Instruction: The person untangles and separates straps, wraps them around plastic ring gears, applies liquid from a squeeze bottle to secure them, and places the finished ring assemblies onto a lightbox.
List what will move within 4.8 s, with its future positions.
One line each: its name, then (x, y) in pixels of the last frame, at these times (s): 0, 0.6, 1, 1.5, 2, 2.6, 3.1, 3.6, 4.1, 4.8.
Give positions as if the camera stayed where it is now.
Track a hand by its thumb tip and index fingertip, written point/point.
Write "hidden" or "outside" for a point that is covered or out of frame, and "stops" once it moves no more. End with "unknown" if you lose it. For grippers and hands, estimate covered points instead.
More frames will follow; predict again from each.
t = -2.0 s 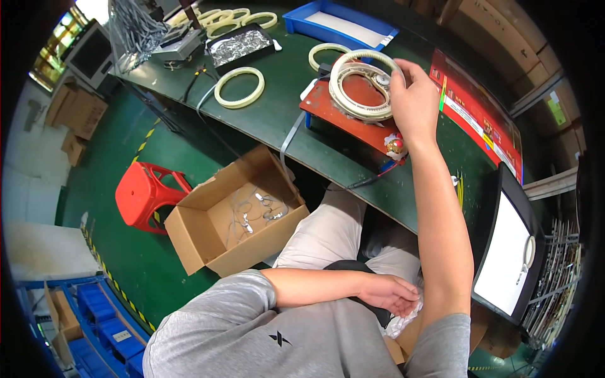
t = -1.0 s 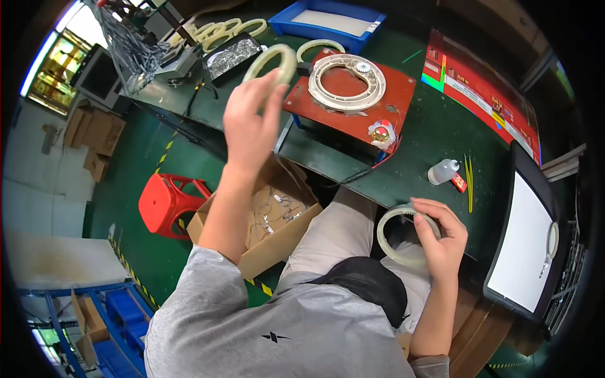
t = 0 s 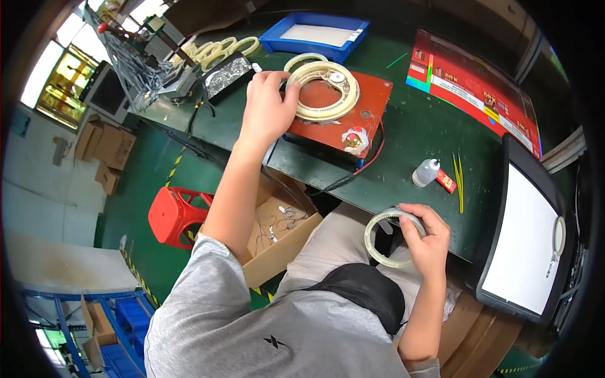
cream ring gear with gray strap and clasp: (395, 238) (394, 238) (394, 238) (394, 238) (391, 237) (394, 262) (394, 267) (393, 263) (410, 248) (375, 218)
cream ring gear with gray strap and clasp: (322, 89) (323, 91) (326, 93) (319, 102) stops
left hand: (295, 84)/(286, 74) (293, 81)/(285, 79) (352, 86)/(335, 60) (354, 128)/(351, 109) (353, 161)/(350, 123) (370, 256)/(383, 240) (373, 264)/(389, 246) (379, 265)/(390, 241) (374, 239)/(378, 267) (341, 195)/(340, 217)
right hand: (403, 218)/(405, 208) (403, 219)/(404, 209) (403, 220)/(404, 209) (404, 220)/(404, 209) (401, 221)/(402, 209) (406, 271)/(415, 246) (428, 271)/(413, 280) (421, 268)/(412, 281) (459, 240)/(441, 260) (420, 183)/(442, 170)

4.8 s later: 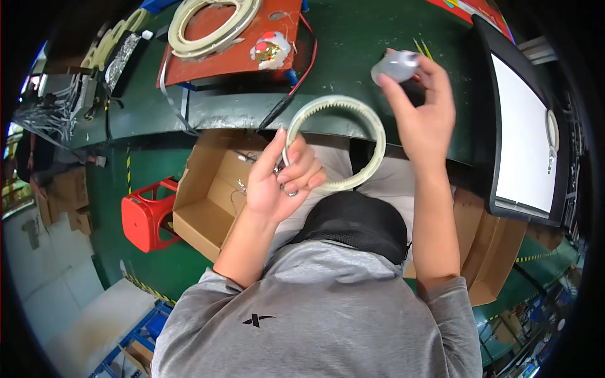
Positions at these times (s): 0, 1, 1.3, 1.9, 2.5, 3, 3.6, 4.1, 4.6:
cream ring gear with gray strap and clasp: (336, 144) (352, 130) (353, 131) (353, 132) (355, 127) (367, 140) (366, 140) (367, 141) (371, 128)
clear plastic squeeze bottle: (395, 68) (441, 138) (442, 140) (440, 141) (475, 149) (447, 132) (443, 130) (444, 130) (427, 95)
left hand: (279, 128)/(287, 159) (293, 116)/(309, 144) (294, 117)/(309, 142) (292, 117)/(309, 143) (304, 143)/(325, 172) (380, 189)/(369, 186) (380, 190)/(369, 187) (381, 191)/(369, 187) (344, 176)/(340, 172)
right hand: (384, 80)/(409, 58) (442, 136)/(441, 117) (440, 137)/(443, 119) (438, 137)/(442, 120) (507, 161)/(475, 125) (458, 125)/(448, 113) (448, 122)/(443, 111) (447, 121)/(444, 112) (414, 107)/(438, 79)

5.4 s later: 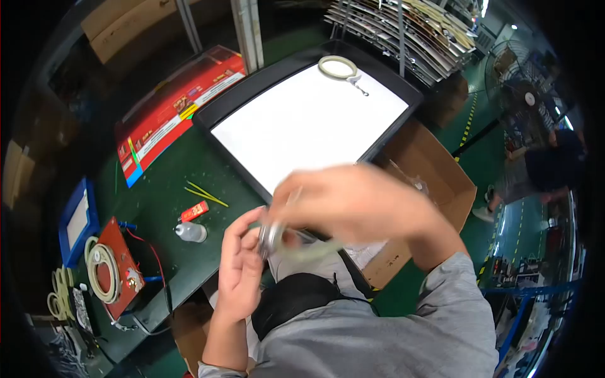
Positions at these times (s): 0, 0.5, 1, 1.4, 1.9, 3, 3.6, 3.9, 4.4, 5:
cream ring gear with gray strap and clasp: (298, 232) (366, 113) (371, 116) (381, 102) (374, 105) stops
cream ring gear with gray strap and clasp: (102, 272) (102, 272) (102, 272) (102, 272) (102, 272) (102, 274) (87, 304) (148, 374) (219, 362) (241, 361)
cream ring gear with gray strap and clasp: (93, 249) (93, 249) (93, 249) (93, 249) (93, 249) (88, 265) (72, 326) (90, 359) (102, 273) (107, 260)
left hand: (252, 251)/(255, 209) (268, 231)/(267, 224) (257, 275)/(295, 266) outside outside (97, 286)/(92, 286) (91, 351)/(85, 340) (93, 366)/(90, 349) (80, 294)/(73, 287) (86, 266)/(83, 261)
right hand: (308, 221)/(275, 220) (360, 94)/(356, 94) (358, 118)/(353, 106) (373, 103)/(366, 93) (201, 255)/(184, 261) (89, 261)/(93, 249) (70, 306)/(64, 300) (134, 373)/(120, 376) (211, 365)/(197, 368) (232, 364)/(219, 366)

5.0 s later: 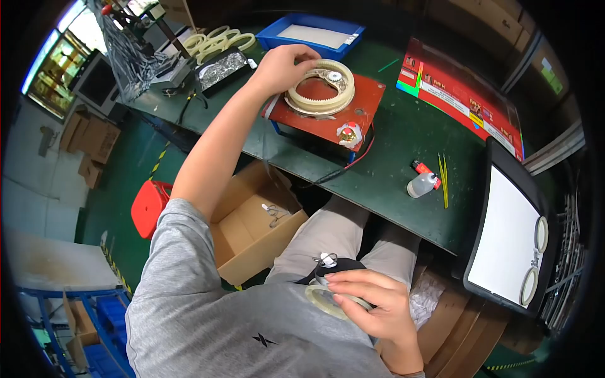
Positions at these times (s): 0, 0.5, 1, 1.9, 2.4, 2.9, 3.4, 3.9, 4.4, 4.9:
cream ring gear with gray strap and clasp: (338, 300) (329, 293) (322, 286) (355, 277) (399, 231) (405, 241) (407, 229) (407, 236) (402, 246) (422, 268)
left hand: (315, 64)/(314, 59) (334, 76)/(333, 50) (350, 102)/(346, 74) (349, 220)/(377, 225) (366, 220)/(378, 195) (376, 232)/(386, 215) (378, 218)/(389, 216) (379, 220)/(387, 221) (379, 228)/(387, 222) (369, 256)/(374, 243)
right hand: (340, 297)/(335, 287) (327, 289)/(322, 278) (319, 282)/(313, 271) (365, 275)/(361, 262) (455, 253)/(419, 229) (423, 251)/(444, 220) (431, 264)/(420, 243) (438, 261)/(420, 245) (435, 251)/(410, 236) (478, 268)/(456, 280)

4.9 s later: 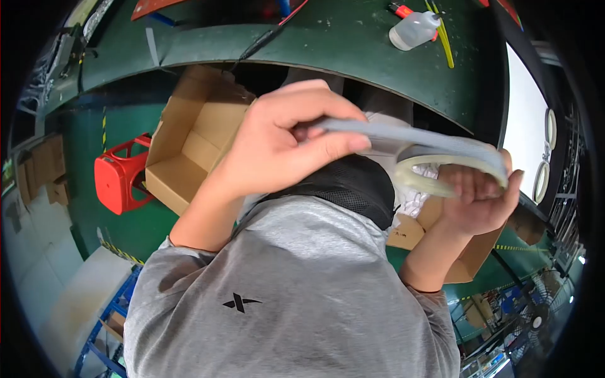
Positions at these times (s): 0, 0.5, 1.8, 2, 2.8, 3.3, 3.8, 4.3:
cream ring gear with gray strap and clasp: (452, 170) (454, 169) (414, 167) (412, 168) (329, 86) (345, 87) stops
clear plastic squeeze bottle: (413, 31) (413, 31) (413, 31) (413, 31) (419, 35) (452, 113) (446, 113) (444, 114)
left hand: (356, 152)/(360, 129) (393, 195)/(398, 149) (360, 166)/(381, 141) (353, 146)/(380, 169) (265, 72)/(272, 92) (289, 67)/(296, 86) stops
right hand: (524, 174)/(495, 186) (524, 182)/(498, 187) (489, 186)/(454, 195) (487, 177)/(455, 190) (408, 39)/(437, 30) (450, 112)/(456, 89) (446, 107)/(448, 91) (438, 109)/(448, 93)

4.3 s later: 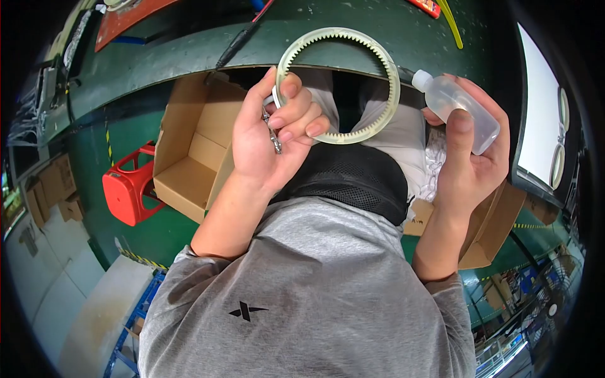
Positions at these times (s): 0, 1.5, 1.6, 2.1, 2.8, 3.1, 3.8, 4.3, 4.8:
cream ring gear with gray strap and clasp: (338, 86) (361, 91) (362, 91) (362, 91) (311, 73) (346, 115) hidden (549, 85) (557, 91)
clear plastic squeeze bottle: (459, 111) (467, 93) (464, 92) (463, 91) (443, 19) (440, 23) stops
left hand: (272, 72)/(282, 93) (374, 151)/(370, 140) (374, 151)/(371, 139) (372, 149)/(370, 137) (299, 148)/(317, 134) (262, 138)/(350, 98) unknown
right hand: (453, 107)/(463, 84) (478, 88)/(468, 69) (474, 85)/(467, 67) (470, 84)/(462, 66) (435, 29)/(465, 15) (497, 82)/(541, 81) unknown

